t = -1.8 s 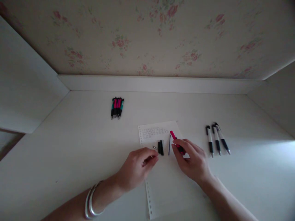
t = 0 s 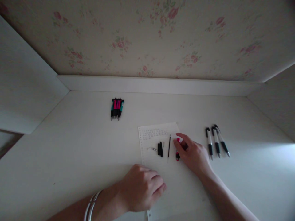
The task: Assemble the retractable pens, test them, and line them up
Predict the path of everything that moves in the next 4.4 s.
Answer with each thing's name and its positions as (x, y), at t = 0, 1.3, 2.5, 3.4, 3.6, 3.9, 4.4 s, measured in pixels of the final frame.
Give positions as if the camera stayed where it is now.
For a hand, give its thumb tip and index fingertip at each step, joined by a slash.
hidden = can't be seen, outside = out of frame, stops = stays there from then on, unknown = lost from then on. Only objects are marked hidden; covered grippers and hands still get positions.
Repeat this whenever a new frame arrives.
pink pen barrel: (178, 149) (158, 171) (158, 171) (158, 171) (158, 171) (158, 171) (156, 167)
thin ink refill: (169, 147) (170, 146) (171, 147) (171, 148) (171, 149) (170, 147) (181, 141)
small white click plunger: (149, 149) hidden (158, 158) (156, 153) (156, 153) (156, 153) (166, 148)
left hand: (164, 186)/(157, 190) (149, 151)/(150, 150) (156, 161)/(157, 161) (155, 157)/(158, 156) (156, 158)/(157, 157) (158, 161)/(157, 155) (157, 167)/(158, 167)
right hand: (176, 140)/(175, 136) (168, 147)/(174, 154) (169, 147)/(167, 152) (166, 151)/(162, 152) (165, 152)/(161, 153) (166, 151)/(163, 153) (177, 143)/(177, 146)

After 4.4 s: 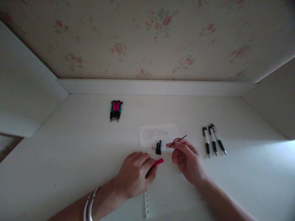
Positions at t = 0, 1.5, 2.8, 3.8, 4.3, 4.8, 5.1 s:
pink pen barrel: (154, 166) (152, 159) (149, 153) (146, 151) (144, 153) (149, 155) (150, 155)
thin ink refill: (178, 141) (177, 141) (175, 143) (171, 147) (171, 150) (178, 145) (178, 145)
small white click plunger: (165, 148) (165, 149) (155, 164) (157, 155) (155, 154) (160, 148) (161, 147)
left hand: (156, 167)/(157, 166) (153, 161)/(155, 160) (151, 164)/(155, 162) (152, 157)/(154, 157) (151, 158)/(154, 153) (151, 158)/(154, 149) (152, 159)/(153, 152)
right hand: (175, 143)/(175, 145) (174, 142)/(174, 145) (170, 145)/(168, 150) (165, 151)/(163, 152) (164, 151)/(162, 152) (172, 146)/(171, 147) (173, 145)/(172, 146)

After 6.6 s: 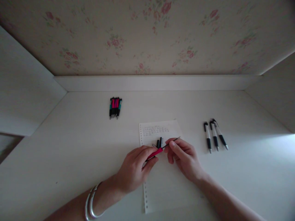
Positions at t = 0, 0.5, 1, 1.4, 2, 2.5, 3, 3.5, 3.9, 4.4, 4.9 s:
pink pen barrel: (153, 155) (154, 153) (152, 160) (153, 159) (151, 164) (148, 161) (146, 161) (146, 167) (147, 168) hidden hidden
thin ink refill: (170, 144) (169, 144) (168, 146) (168, 148) (163, 150) (158, 146) (155, 143) (158, 149) (161, 150) stops
small pen spring: hidden hidden hidden hidden hidden hidden (170, 134) (169, 138) (168, 144) (167, 145) (166, 147)
lined paper sheet with handwriting: (165, 163) (165, 163) (165, 163) (165, 163) (165, 163) (170, 155) (170, 155) (165, 157) stops
left hand: (156, 159)/(159, 151) (155, 152)/(159, 157) (156, 155)/(157, 160) (157, 157)/(160, 158) (158, 160)/(164, 155) (154, 154)/(158, 153) (154, 149)/(154, 154) (157, 153)/(157, 158) (159, 155)/(157, 164) stops
right hand: (170, 143)/(166, 145) (169, 143)/(165, 148) (169, 144)/(164, 148) (167, 146)/(165, 156) (164, 154)/(158, 160) (170, 139)/(168, 134) (173, 136)/(169, 134) (171, 139)/(170, 138) (171, 142)/(171, 140) (170, 144)/(169, 141) (169, 144)/(166, 137)

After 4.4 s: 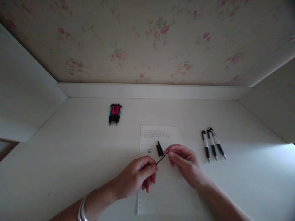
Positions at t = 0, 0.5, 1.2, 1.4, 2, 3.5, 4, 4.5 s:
pink pen barrel: hidden hidden hidden hidden (144, 178) (147, 169) stops
black plastic pen tube: (160, 148) (160, 148) (172, 155) (174, 158) (169, 150) (161, 160) stops
left hand: (159, 165)/(155, 173) (158, 166)/(155, 175) (158, 166)/(155, 174) (158, 165)/(155, 173) (158, 165)/(155, 173) (160, 168)/(159, 169) (159, 168)/(160, 167) (161, 169)/(160, 171)
right hand: (169, 153)/(168, 149) (168, 152)/(165, 145) (167, 150)/(165, 150) (171, 153)/(165, 149) (174, 147)/(171, 146) (164, 162)/(168, 141) (160, 160)/(160, 161) (159, 160)/(163, 164)

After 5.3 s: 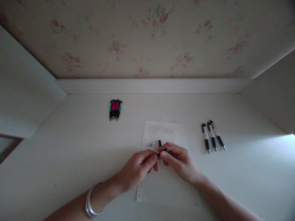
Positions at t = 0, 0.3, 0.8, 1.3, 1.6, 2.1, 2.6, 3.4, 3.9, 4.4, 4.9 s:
black plastic pen tube: (161, 152) (161, 156) (163, 155) (161, 156) (161, 156) (161, 157) (162, 157) (161, 158) (161, 159) (161, 158) (155, 153)
left hand: (159, 156)/(160, 167) (163, 162)/(162, 163) (161, 160)/(161, 165) (162, 161)/(161, 165) (159, 158)/(161, 167) (156, 155)/(157, 176) (159, 159)/(159, 178) (162, 163)/(160, 162) (163, 166)/(162, 169) (160, 161)/(159, 172) (158, 158)/(155, 165)
right hand: (161, 152)/(158, 155) (159, 154)/(166, 161) (158, 156)/(160, 161) (160, 159)/(159, 159) (159, 158)/(158, 161) (163, 161)/(156, 148) (161, 162)/(155, 154) (163, 164)/(158, 157) (161, 164)/(157, 158) (159, 161)/(155, 161) (164, 149)/(162, 138)

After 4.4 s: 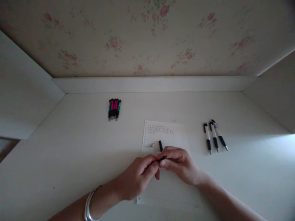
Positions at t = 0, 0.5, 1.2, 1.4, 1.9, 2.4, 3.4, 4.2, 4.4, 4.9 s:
black plastic pen tube: (161, 160) (156, 155) (157, 151) (158, 152) (157, 154) hidden hidden hidden hidden hidden
black rubber pen grip: (161, 146) (161, 146) (172, 141) (169, 142) (164, 147) (160, 154) (150, 147) (152, 149) (154, 150) (156, 153)
silver pen tip cone: (153, 145) (153, 145) (153, 145) (153, 145) (153, 145) (153, 145) hidden hidden (160, 143) (163, 144)
left hand: (160, 163)/(160, 175) (158, 160)/(156, 167) (157, 156)/(159, 162) (158, 157)/(159, 164) (159, 159)/(160, 165) (159, 157)/(161, 162) (152, 149)/(151, 158) (154, 151)/(153, 158) (154, 151)/(156, 155) (154, 154)/(159, 157)
right hand: (160, 163)/(155, 164) (165, 150)/(163, 138) (172, 139)/(175, 138) (171, 139)/(174, 138) (165, 147)/(165, 140) (161, 156)/(157, 145) (151, 192)/(148, 181) (158, 149)/(154, 151) (163, 143)/(160, 145) (167, 143)/(165, 145)

